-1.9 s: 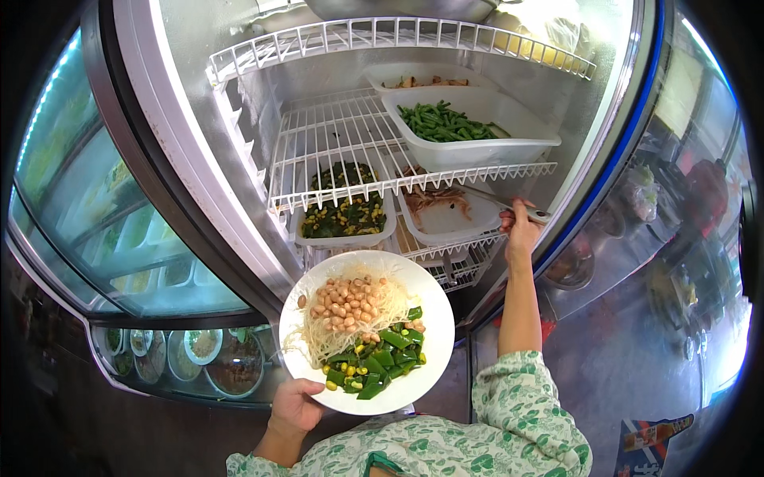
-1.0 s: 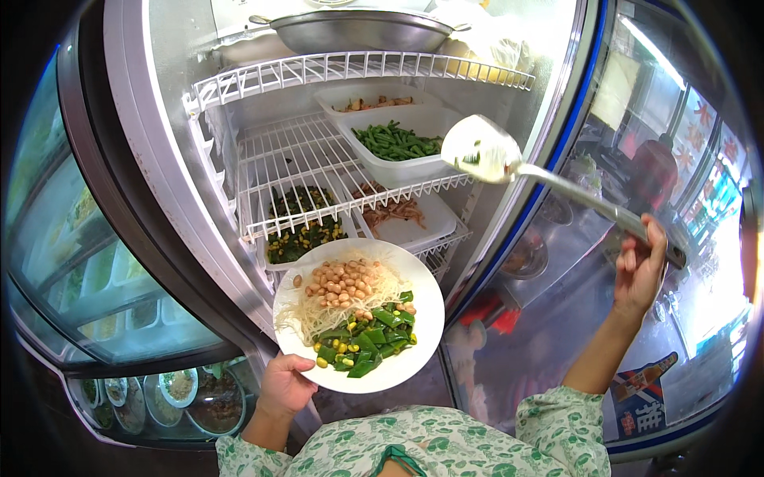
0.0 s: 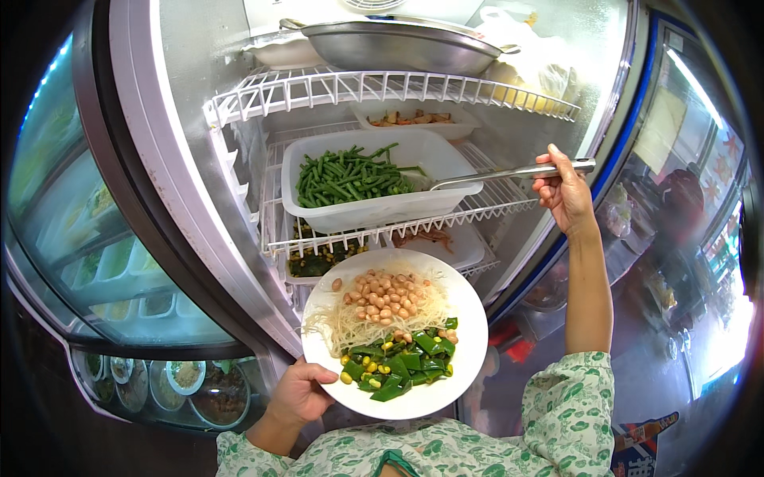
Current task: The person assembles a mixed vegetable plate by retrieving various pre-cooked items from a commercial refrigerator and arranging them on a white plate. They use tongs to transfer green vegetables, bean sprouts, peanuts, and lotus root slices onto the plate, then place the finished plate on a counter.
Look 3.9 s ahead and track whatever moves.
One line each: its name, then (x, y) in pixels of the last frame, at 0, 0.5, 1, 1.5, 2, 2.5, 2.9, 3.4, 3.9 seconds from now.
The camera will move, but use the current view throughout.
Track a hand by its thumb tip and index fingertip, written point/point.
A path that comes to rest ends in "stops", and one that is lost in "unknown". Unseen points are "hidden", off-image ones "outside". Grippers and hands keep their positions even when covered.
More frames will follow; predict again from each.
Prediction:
white round plate of vegetables: (394, 333) (395, 334) (394, 335) (394, 337) (397, 343) (388, 349) stops
long metal spatula: (495, 175) (438, 171) (457, 165) (478, 156) (500, 223) (520, 278) (526, 289) (528, 318) (528, 324)
white plastic tub of green beans: (376, 180) (350, 175) (366, 182) stops
scoop of green beans: hidden hidden (369, 165) (383, 152) (407, 219) (440, 268) (455, 280) (447, 301) (450, 309)
left hand: (331, 375)/(344, 337) (334, 381)/(342, 340) (334, 387)/(338, 342) (327, 382)/(339, 341) (313, 373)/(335, 338) (308, 391)/(323, 347) (310, 392)/(326, 351) (314, 392)/(326, 351) (322, 394)/(331, 352)
right hand: (557, 146)/(544, 160) (494, 156)/(481, 161) (518, 153)/(506, 156) (549, 148)/(536, 148) (607, 210)/(596, 215) (617, 267)/(608, 270) (622, 282)/(614, 287) (622, 311)/(611, 315) (623, 315)/(613, 320)

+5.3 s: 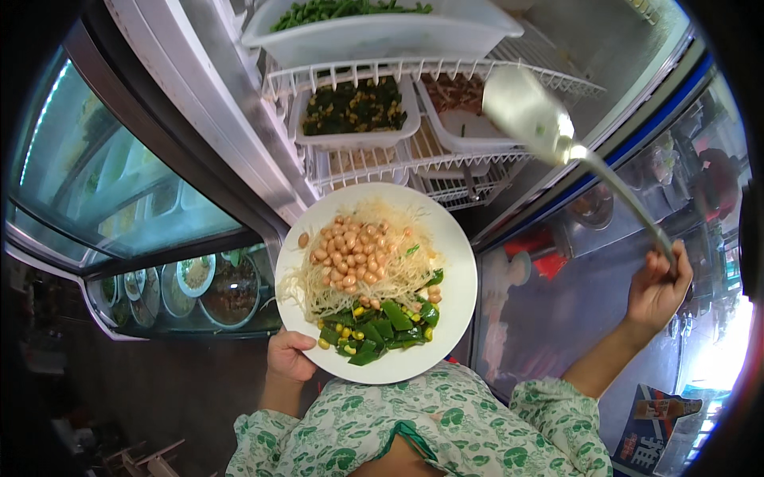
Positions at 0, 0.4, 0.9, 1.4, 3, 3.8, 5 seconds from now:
white round plate of vegetables: (376, 283) (364, 303) (375, 301) (379, 302) (390, 281) (389, 271) (375, 260)
long metal spatula: (593, 163) (483, 192) (402, 148) (378, 130) (408, 151) (482, 316) (471, 297)
bunch of white lotus root slices: hidden hidden hidden hidden hidden (435, 236) (409, 244)
left hand: (307, 340)/(315, 292) (321, 359)/(320, 322) (336, 358)/(335, 321) (338, 361)/(338, 323) (339, 331)/(346, 294) (324, 330)/(341, 291) (305, 330)/(323, 280)
right hand: (683, 255)/(674, 244) (544, 220)/(536, 217) (417, 159)/(426, 161) (413, 151)/(403, 150) (464, 194)/(460, 172) (520, 436)/(532, 396) (533, 411)/(533, 387)

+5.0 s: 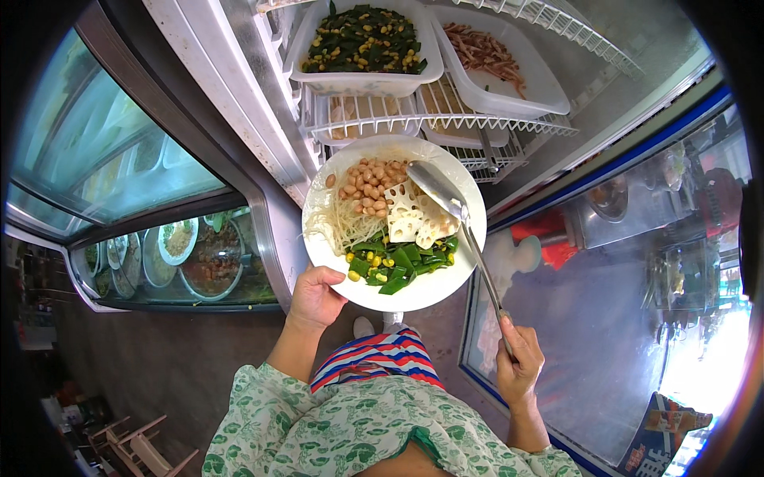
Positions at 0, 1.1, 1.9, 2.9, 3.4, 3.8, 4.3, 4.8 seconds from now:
white round plate of vegetables: (394, 223) (397, 222) (396, 226) (385, 241) (403, 234) (397, 262) (371, 255) (382, 229)
long metal spatula: (475, 250) (503, 278) (521, 291) (412, 117) (425, 116) stops
bunch of white lotus root slices: (419, 212) (422, 204) (418, 207) (411, 236) (431, 219) (409, 231) (365, 226) (372, 193)
left hand: (337, 277)/(347, 237) (331, 265)/(347, 232) (335, 269)/(349, 232) (336, 291)/(338, 254) (344, 288)/(353, 252) (309, 250)/(337, 244) (309, 291)/(321, 269) (318, 281)/(335, 255)
right hand: (507, 343)/(508, 320) (531, 381)/(542, 361) (545, 388)/(552, 349) (476, 142)/(459, 136) (482, 231)/(450, 222) (471, 196)/(431, 206) (505, 160)/(504, 164) (467, 199)/(435, 200)

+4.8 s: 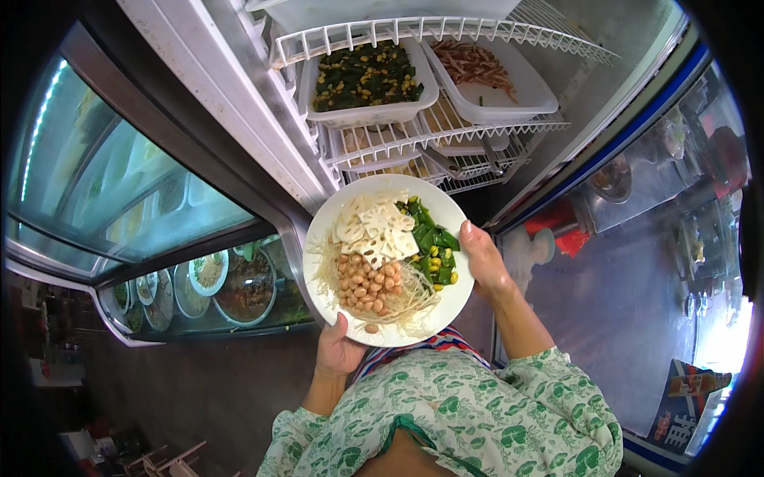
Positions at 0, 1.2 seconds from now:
bunch of white lotus root slices: (376, 228) (354, 260)
left hand: (335, 312)/(351, 285) (319, 311)/(336, 288)
right hand: (466, 222)/(438, 225) (449, 193)/(461, 154)

